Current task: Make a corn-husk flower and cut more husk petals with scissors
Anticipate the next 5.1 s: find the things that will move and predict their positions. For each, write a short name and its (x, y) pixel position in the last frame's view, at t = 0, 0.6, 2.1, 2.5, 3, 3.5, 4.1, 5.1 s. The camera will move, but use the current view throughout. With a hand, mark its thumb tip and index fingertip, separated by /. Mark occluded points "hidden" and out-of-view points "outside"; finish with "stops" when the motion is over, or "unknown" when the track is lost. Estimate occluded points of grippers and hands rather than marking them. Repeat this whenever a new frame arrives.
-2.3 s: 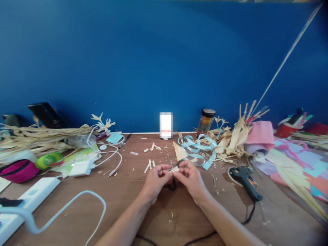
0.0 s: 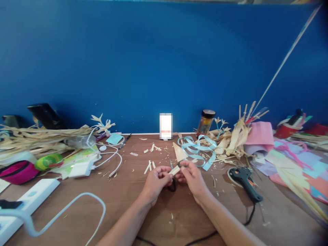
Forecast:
pale corn-husk strip: (175, 171) (175, 172) (183, 163) (176, 170) (175, 170) (174, 169) (136, 154) (143, 157)
black-handled scissors: (173, 180) (173, 180) (173, 180) (173, 180) (173, 180) (173, 180) (171, 175) (179, 174)
left hand: (175, 174)/(171, 170) (176, 175)/(172, 170) (168, 170)/(165, 165) (174, 175)/(174, 175) (172, 174)/(171, 171) (172, 172)/(172, 172) (144, 156)/(140, 157) (147, 159)/(147, 159)
right hand: (181, 166)/(181, 165) (178, 170)/(180, 166) (186, 163)/(189, 162) (177, 174)/(179, 167) (187, 165)/(188, 161) (178, 170)/(178, 166) (173, 179)/(174, 172) (173, 175)/(175, 164)

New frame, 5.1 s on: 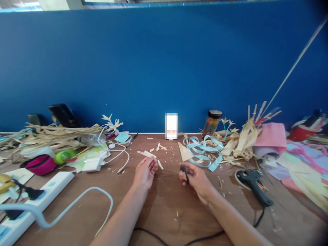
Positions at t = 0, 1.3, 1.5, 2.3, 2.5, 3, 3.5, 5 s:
pale corn-husk strip: (149, 155) (157, 156) stops
black-handled scissors: (185, 172) (179, 179) (180, 178) (180, 179) (180, 178) (178, 179) (178, 178) (180, 178)
left hand: (154, 157)/(153, 157) (159, 158)/(159, 159) (158, 158)/(159, 159) (159, 158)/(159, 160) (159, 158)/(159, 160) (161, 158)/(161, 161) stops
right hand: (179, 173)/(181, 163) (186, 175)/(173, 179) (188, 175)/(174, 179) (188, 175)/(174, 181) (188, 175)/(175, 180) (181, 178)/(172, 179) (181, 176)/(172, 179) (182, 175)/(174, 180)

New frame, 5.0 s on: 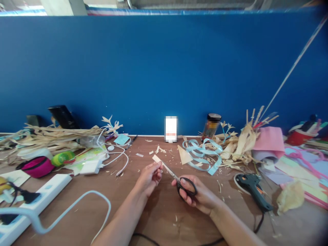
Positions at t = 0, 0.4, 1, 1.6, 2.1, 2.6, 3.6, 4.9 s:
pale corn-husk strip: (157, 160) (147, 156) (156, 154) (131, 193) (130, 215) (132, 219) (163, 163) (172, 173)
black-handled scissors: (180, 182) (180, 175) (183, 178) (184, 180) stops
left hand: (161, 163)/(160, 164) (151, 157)/(151, 159) (161, 159)/(162, 161) (138, 200)/(138, 199) (140, 224)/(139, 222) (140, 227)/(139, 225) (169, 165)/(168, 166) (172, 175)/(174, 176)
right hand: (181, 179)/(173, 184) (179, 182)/(181, 175) (186, 180)/(183, 170) (164, 190)/(157, 183) (160, 180)/(154, 173) (165, 166)/(160, 163) (172, 171)/(172, 167) (177, 174)/(175, 176)

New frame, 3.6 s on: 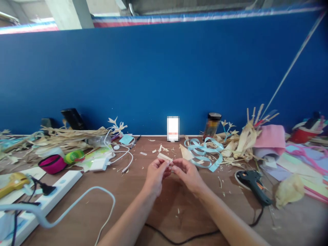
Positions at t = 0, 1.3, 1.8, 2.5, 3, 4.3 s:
pale corn-husk strip: (165, 159) (174, 169) (179, 169) (177, 170) (175, 167) (178, 171)
left hand: (171, 161)/(170, 162) (174, 170)/(176, 172) (162, 162)/(163, 164) (159, 162)/(161, 160) (172, 168)/(173, 169) (176, 172)/(179, 170)
right hand: (174, 167)/(173, 163) (179, 169)/(177, 171) (185, 164)/(184, 166) (183, 166)/(181, 167) (184, 164)/(182, 163) (180, 167)/(178, 169)

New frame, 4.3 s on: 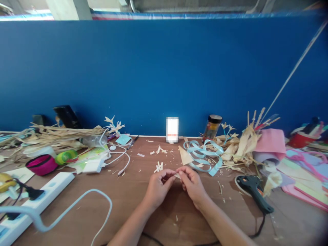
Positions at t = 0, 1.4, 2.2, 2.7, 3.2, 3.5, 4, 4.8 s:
left hand: (175, 177)/(178, 175) (172, 173)/(171, 173) (173, 175)/(170, 166) (173, 175)/(170, 166) (173, 174)/(170, 167) (173, 174)/(170, 167) (173, 175)/(170, 167) (172, 173)/(169, 164)
right hand: (179, 172)/(177, 173) (178, 172)/(178, 173) (178, 172)/(180, 171) (179, 173)/(180, 169) (178, 173)/(181, 169) (178, 173)/(180, 169) (177, 175)/(179, 170) (181, 171)/(184, 166)

